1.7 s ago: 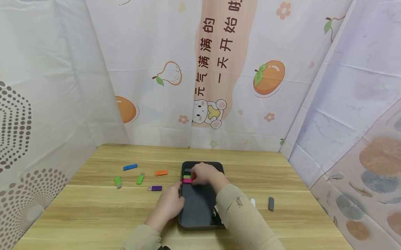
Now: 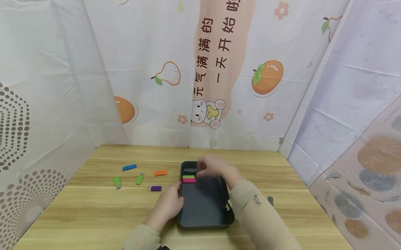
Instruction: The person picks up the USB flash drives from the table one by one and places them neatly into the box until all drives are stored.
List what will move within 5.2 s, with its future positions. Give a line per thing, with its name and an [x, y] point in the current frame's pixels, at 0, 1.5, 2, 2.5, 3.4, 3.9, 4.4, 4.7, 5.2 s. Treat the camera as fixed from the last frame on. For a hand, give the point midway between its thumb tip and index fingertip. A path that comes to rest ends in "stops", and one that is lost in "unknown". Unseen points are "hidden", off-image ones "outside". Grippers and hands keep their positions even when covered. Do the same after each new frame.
right hand: [196, 174] [227, 171] [241, 176] [246, 181] [252, 193] [254, 202] [252, 206] stops

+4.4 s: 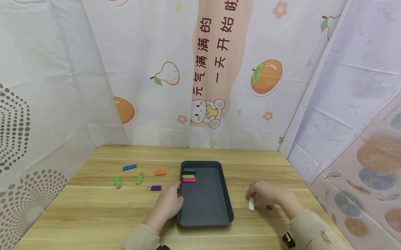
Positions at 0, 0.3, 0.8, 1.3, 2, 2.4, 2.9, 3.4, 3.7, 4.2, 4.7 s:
white USB flash drive: [251, 203] [250, 203] [250, 203] [249, 202] [247, 200] [246, 197] [246, 191] [245, 183] [245, 179] [241, 177] [232, 174]
right hand: [252, 205] [251, 205] [251, 204] [250, 204] [249, 204] [249, 201] [249, 194] [248, 187] [247, 184] [243, 181] [234, 179]

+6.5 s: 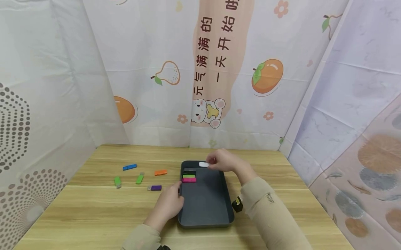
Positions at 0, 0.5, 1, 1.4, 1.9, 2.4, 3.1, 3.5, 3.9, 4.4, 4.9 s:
white USB flash drive: [205, 165] [199, 166] [195, 173] [192, 178] [189, 182] stops
right hand: [206, 168] [201, 169] [196, 176] [193, 181] [190, 185] [190, 186] [189, 187] [190, 187] [192, 182] [201, 172] [210, 166]

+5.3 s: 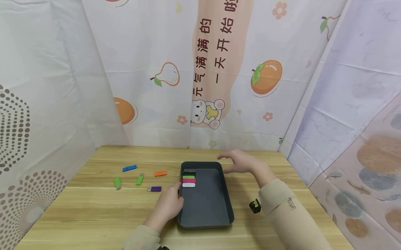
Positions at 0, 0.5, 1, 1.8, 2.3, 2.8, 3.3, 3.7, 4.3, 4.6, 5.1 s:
right hand: [219, 167] [233, 169] [246, 173] [265, 186] [271, 196] [273, 201] [273, 204] [275, 205] [272, 204] stops

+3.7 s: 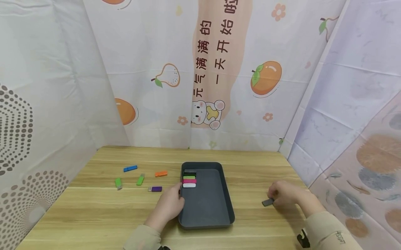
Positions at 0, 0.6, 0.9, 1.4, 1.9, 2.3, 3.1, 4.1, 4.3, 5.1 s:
gray USB flash drive: [268, 202] [266, 201] [266, 200] [266, 200] [264, 197] [263, 195] [252, 181] [229, 165] [225, 163] [207, 164]
right hand: [275, 205] [272, 204] [271, 204] [271, 204] [269, 202] [269, 200] [256, 186] [233, 170] [228, 168] [210, 169]

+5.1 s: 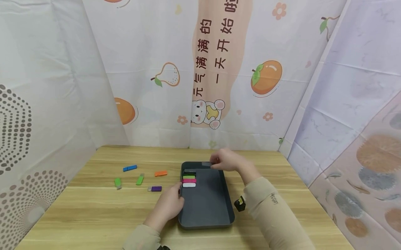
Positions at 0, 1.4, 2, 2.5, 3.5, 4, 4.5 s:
gray USB flash drive: [207, 164] [192, 180] [190, 185] [188, 187] stops
right hand: [210, 169] [195, 182] [192, 186] [191, 189] [190, 192] [191, 189] [198, 179]

